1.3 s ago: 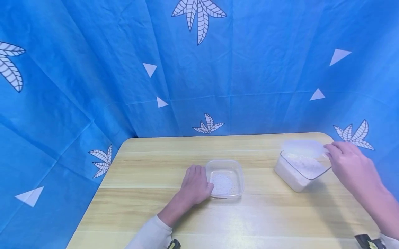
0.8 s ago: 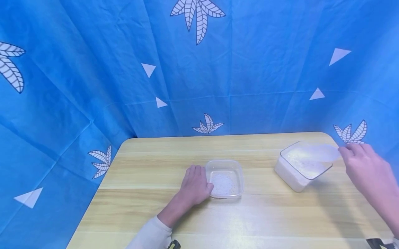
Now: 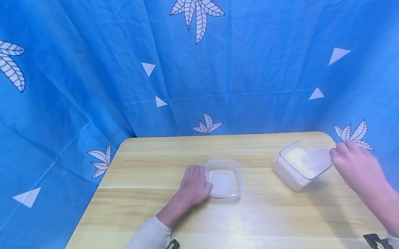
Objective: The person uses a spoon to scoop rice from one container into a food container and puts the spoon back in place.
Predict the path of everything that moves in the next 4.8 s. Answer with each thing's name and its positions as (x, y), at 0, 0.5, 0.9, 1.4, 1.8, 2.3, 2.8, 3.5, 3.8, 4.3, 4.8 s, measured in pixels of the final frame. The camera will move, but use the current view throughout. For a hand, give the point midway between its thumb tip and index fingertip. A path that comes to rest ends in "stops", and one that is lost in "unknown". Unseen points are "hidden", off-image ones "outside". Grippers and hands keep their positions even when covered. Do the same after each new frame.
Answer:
translucent plastic scoop: (317, 158) (310, 160) (307, 161) (308, 161) (312, 160) (313, 158) (310, 155) (291, 155) (280, 157) (263, 159) (250, 160)
right hand: (341, 156) (329, 158) (324, 159) (328, 162) (331, 160) (332, 160) (330, 157) (309, 157) (297, 157) (278, 158) (263, 159)

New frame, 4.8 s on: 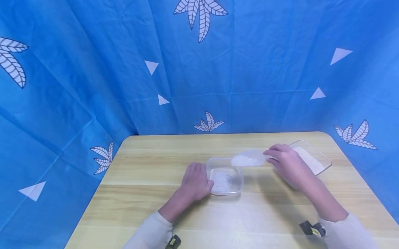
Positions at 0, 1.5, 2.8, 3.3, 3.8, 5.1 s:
translucent plastic scoop: (251, 158) (236, 165) (235, 167) (240, 164) (249, 158) (294, 149)
right hand: (264, 157) (252, 161) (249, 158) (256, 158) (265, 158) (313, 155)

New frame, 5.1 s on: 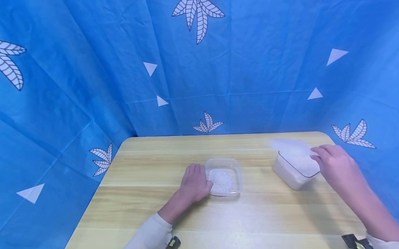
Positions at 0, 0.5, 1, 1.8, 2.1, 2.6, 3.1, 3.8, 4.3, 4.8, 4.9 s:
translucent plastic scoop: (292, 147) (310, 150) (319, 156) (316, 160) (312, 160) (312, 161) (313, 161) (312, 158) (311, 155) (299, 152) (296, 152)
right hand: (312, 154) (330, 154) (342, 161) (337, 158) (331, 160) (330, 162) (332, 166) (332, 164) (331, 160) (319, 157) (316, 157)

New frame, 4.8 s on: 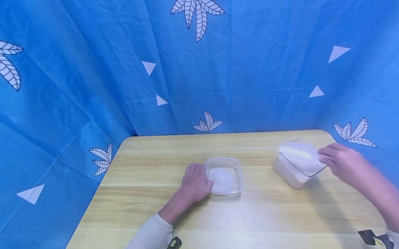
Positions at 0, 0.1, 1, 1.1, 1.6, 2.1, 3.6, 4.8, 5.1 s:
translucent plastic scoop: (300, 151) (297, 152) (269, 155) (265, 155) (250, 157) (247, 161) (244, 162) (255, 158) (267, 157)
right hand: (320, 156) (316, 156) (286, 156) (281, 156) (263, 157) (260, 158) (259, 154) (272, 157) (284, 155)

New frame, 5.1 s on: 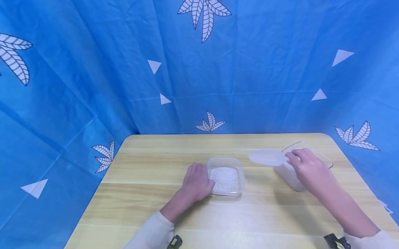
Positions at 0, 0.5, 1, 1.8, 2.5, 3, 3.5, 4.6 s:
translucent plastic scoop: (270, 158) (287, 155) (305, 155) (324, 157) (325, 159) (314, 161) (310, 162) (313, 162)
right hand: (286, 157) (306, 158) (326, 160) (345, 161) (353, 157) (337, 160) (329, 161) (334, 166)

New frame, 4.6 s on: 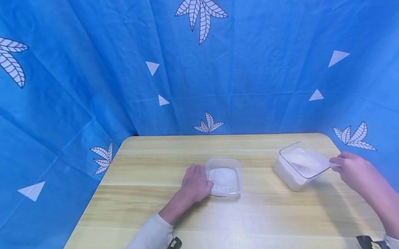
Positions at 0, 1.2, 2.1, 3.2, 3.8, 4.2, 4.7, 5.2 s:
translucent plastic scoop: (311, 162) (302, 152) (266, 158) (252, 171) (251, 175) stops
right hand: (331, 166) (321, 158) (284, 160) (266, 171) (267, 173) (271, 171) (271, 170) (268, 168)

